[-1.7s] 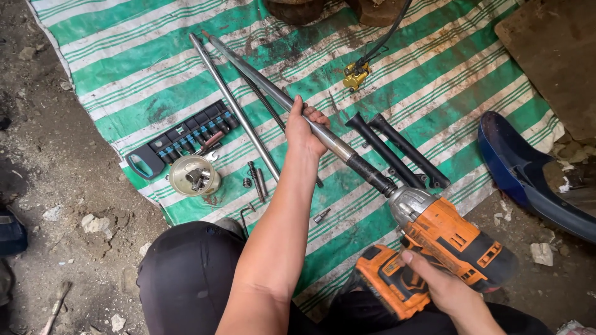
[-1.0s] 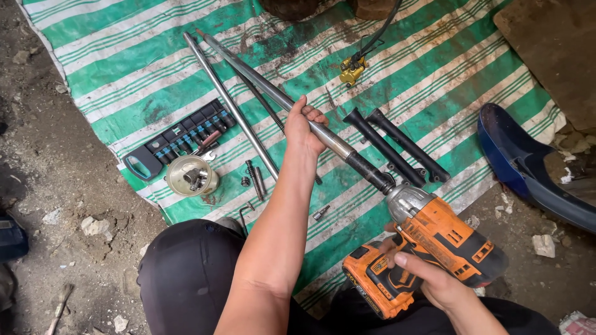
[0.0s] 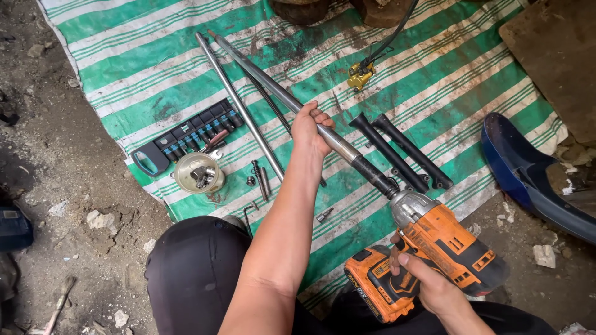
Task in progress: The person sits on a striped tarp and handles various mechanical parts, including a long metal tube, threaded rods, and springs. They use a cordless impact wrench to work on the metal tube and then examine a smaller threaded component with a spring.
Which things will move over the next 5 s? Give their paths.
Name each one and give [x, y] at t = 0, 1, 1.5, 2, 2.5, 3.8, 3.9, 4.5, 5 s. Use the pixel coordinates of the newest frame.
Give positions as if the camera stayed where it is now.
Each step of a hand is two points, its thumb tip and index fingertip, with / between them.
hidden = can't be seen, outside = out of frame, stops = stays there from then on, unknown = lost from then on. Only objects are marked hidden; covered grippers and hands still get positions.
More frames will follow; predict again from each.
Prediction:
orange cordless impact wrench: [428, 252] [428, 253] [428, 255] [430, 257] [447, 268] [381, 238] [375, 234] [345, 223] [333, 256]
long chrome fork tube: [282, 96] [282, 97] [282, 96] [283, 98] [283, 98] [280, 108] [275, 109] [272, 117] [275, 115]
long black coil spring: hidden hidden hidden hidden hidden [339, 177] [335, 183] [332, 187] [337, 186]
left hand: [315, 103]/[312, 106] [317, 103]/[311, 108] [317, 104]/[311, 109] [317, 105]/[312, 109] [318, 106]/[311, 112] [307, 111]/[300, 121] [303, 115]/[296, 126] [293, 114]/[290, 127] [292, 110]/[293, 127]
right hand: [403, 249]/[394, 235] [407, 253]/[396, 247] [408, 253]/[395, 245] [408, 254]/[396, 244] [429, 264]/[410, 250] [364, 228]/[368, 230] [357, 225]/[360, 226] [353, 231]/[348, 218] [339, 260]/[318, 251]

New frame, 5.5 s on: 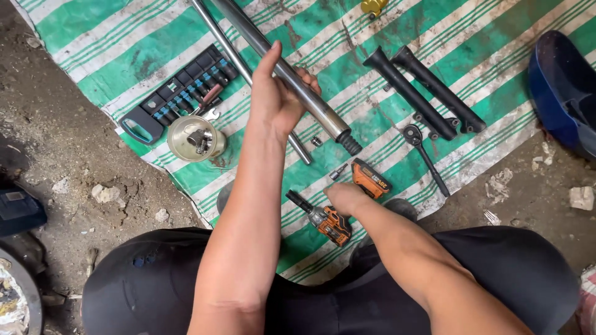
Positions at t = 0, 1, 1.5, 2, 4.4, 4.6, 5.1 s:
long chrome fork tube: [270, 56] [308, 68] [309, 65] [295, 64] [261, 87] [264, 86] [263, 83]
long black coil spring: [350, 143] [406, 151] [410, 152] [398, 149] hidden outside [312, 52]
small metal fork cap bolt: hidden [281, 157] [259, 166] stops
left hand: [278, 41]/[295, 66] [346, 70]/[345, 83] [345, 69]/[347, 85] [315, 60]/[329, 80] [284, 101]/[295, 118] [291, 102]/[297, 121] [297, 108]/[302, 123]
right hand: [345, 199]/[325, 191] [282, 163]/[288, 157] [274, 171]/[278, 169] [399, 168]/[407, 173] unknown

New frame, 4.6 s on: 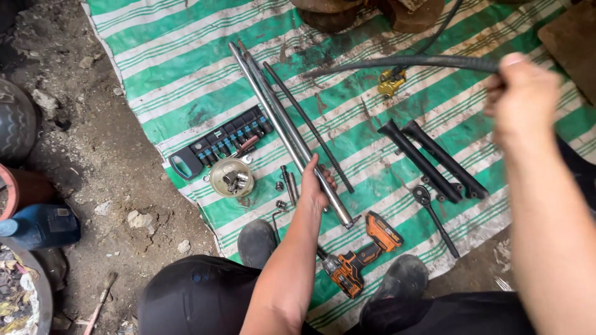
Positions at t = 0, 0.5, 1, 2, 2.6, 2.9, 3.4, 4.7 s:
long chrome fork tube: [296, 138] [294, 136] [297, 136] [299, 110] [297, 79] [303, 81] [301, 82] [279, 80]
long black coil spring: [414, 61] [334, 113] [331, 115] [348, 126] stops
left hand: [317, 153]/[320, 169] [321, 159]/[323, 172] [326, 158]/[325, 172] [331, 157]/[327, 161] [327, 131]/[318, 122] [320, 125]/[310, 120] [318, 114]/[311, 102] [309, 89]/[302, 94]
right hand: [507, 58]/[492, 84] [389, 160]/[388, 168] [367, 165]/[371, 167] [298, 138]/[305, 112] [300, 109]/[304, 91] [302, 114]/[307, 100] [304, 111]/[307, 105] [407, 194]/[405, 180]

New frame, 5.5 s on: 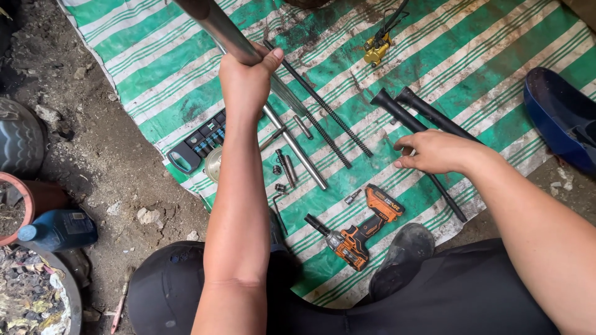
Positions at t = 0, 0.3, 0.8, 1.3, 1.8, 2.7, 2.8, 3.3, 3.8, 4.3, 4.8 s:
long chrome fork tube: [244, 54] [265, 67] [281, 76] [278, 71] [285, 66] [274, 80] [271, 81] [301, 88] [286, 128] [295, 122] [292, 122]
short damper rod with spring: [271, 139] [271, 139] [271, 139] [271, 139] [271, 139] [271, 139] [271, 139] [271, 139] [271, 139] [281, 139] [283, 142]
left hand: [279, 50]/[271, 62] [297, 69]/[287, 79] [306, 85]/[301, 89] [298, 71]/[291, 79] [305, 68]/[298, 71] [296, 89]/[282, 82] [292, 89]/[279, 85] [303, 50]/[286, 51] [299, 129]/[295, 134] [280, 149]/[279, 143] [279, 156]/[280, 155]
right hand: [395, 165]/[396, 145] [395, 165]/[395, 146] [401, 163]/[401, 151] [394, 164]/[394, 145] [398, 163]/[399, 145] [395, 162]/[396, 145] [394, 163]/[395, 151] [346, 167]/[358, 127] [304, 180]/[307, 171] [311, 157]/[318, 159] [309, 153]/[315, 157]

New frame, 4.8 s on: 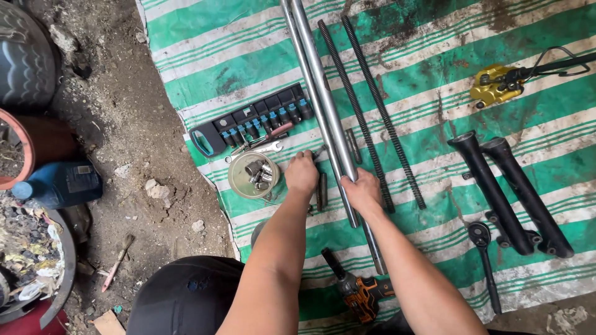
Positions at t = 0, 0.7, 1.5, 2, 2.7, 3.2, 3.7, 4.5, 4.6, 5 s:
long chrome fork tube: [337, 130] [324, 118] [301, 113] [301, 110] [297, 104] [301, 106] [306, 115] [361, 239] stops
black and blue socket set holder: [251, 120] [250, 119] [230, 114] stops
short damper rod with spring: [318, 153] [317, 139] [302, 149] [316, 162] [312, 169] [314, 175] [304, 180] [377, 218] [379, 221] [350, 215]
left hand: [309, 162]/[310, 159] [311, 120]/[305, 121] [303, 143]/[301, 146] [309, 168]/[307, 166] [314, 172]/[302, 170] [313, 172]/[302, 176] [310, 185]/[301, 183] [388, 218]/[374, 212] [390, 220]/[376, 214] [357, 215]/[346, 210]
right hand: [344, 176]/[349, 180] [337, 179]/[341, 183] [321, 164]/[329, 159] [322, 165]/[336, 158] [318, 168]/[332, 155] [319, 168]/[330, 155] [324, 162]/[342, 154] [409, 232]/[410, 230] [416, 234]/[416, 232] [411, 231]/[411, 229]

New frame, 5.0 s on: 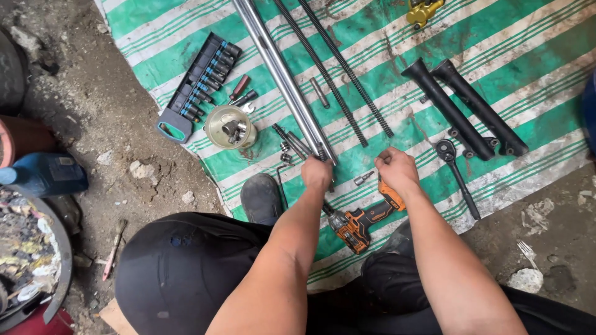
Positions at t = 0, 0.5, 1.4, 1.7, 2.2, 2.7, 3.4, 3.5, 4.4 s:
short damper rod with spring: [325, 166] [287, 151] [342, 89] [342, 97] [345, 104] [347, 105] [346, 102] [346, 103] [359, 102]
left hand: [331, 163]/[320, 163] [298, 155]/[288, 156] [360, 85]/[351, 70] [363, 97]/[353, 77] [311, 76]/[324, 49] [339, 102]/[340, 68] [346, 114]/[343, 68] [346, 116]/[343, 71] [315, 84]/[325, 49]
right hand: [378, 160]/[379, 162] [337, 156]/[338, 156] [359, 132]/[344, 119] [340, 137]/[332, 126] [353, 137]/[344, 135] [362, 135]/[347, 136] [362, 136]/[350, 134] [361, 137]/[350, 135] [358, 130]/[355, 130]

